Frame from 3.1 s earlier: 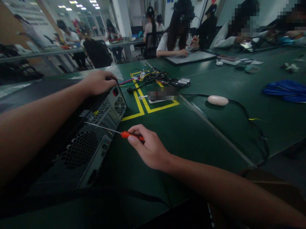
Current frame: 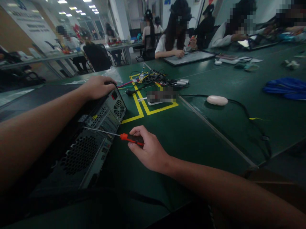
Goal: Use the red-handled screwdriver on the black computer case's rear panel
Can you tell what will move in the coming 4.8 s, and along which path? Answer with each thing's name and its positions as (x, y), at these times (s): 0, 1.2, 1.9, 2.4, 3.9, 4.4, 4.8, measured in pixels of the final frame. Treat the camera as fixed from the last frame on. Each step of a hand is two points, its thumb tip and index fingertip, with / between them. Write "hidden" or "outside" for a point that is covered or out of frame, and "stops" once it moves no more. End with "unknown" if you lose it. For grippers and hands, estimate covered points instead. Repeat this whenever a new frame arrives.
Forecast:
right hand: (129, 145)/(129, 137) (129, 143)/(129, 138) (128, 138)/(127, 137) (128, 143)/(129, 137) (128, 142)/(129, 139) (124, 148)/(128, 137) (126, 140)/(128, 140)

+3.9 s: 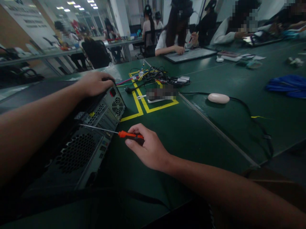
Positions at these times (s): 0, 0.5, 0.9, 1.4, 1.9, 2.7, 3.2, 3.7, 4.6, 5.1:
right hand: (126, 141)/(127, 137) (122, 146)/(127, 136) (124, 139)/(126, 138) (126, 144)/(128, 138) (125, 143)/(128, 137) (125, 142)/(128, 137) (124, 140)/(126, 137) (125, 143)/(129, 137) (125, 137)/(126, 140) (127, 143)/(129, 138)

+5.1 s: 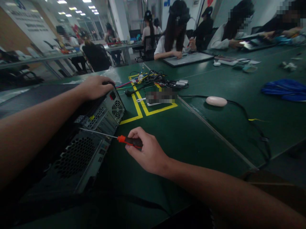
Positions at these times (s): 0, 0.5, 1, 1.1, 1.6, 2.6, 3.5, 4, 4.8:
right hand: (127, 146)/(128, 141) (126, 146)/(128, 141) (125, 146)/(128, 141) (125, 146)/(128, 140) (124, 141)/(126, 143) (126, 145)/(127, 141) (127, 139)/(125, 138) (128, 143)/(129, 139) (125, 143)/(127, 137)

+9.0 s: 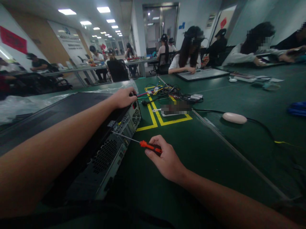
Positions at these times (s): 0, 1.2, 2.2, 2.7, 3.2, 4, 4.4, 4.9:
left hand: (136, 98)/(136, 95) (135, 98)/(136, 95) (135, 98)/(136, 96) (136, 97)/(138, 99) (131, 93)/(135, 96) (135, 95)/(133, 96) stops

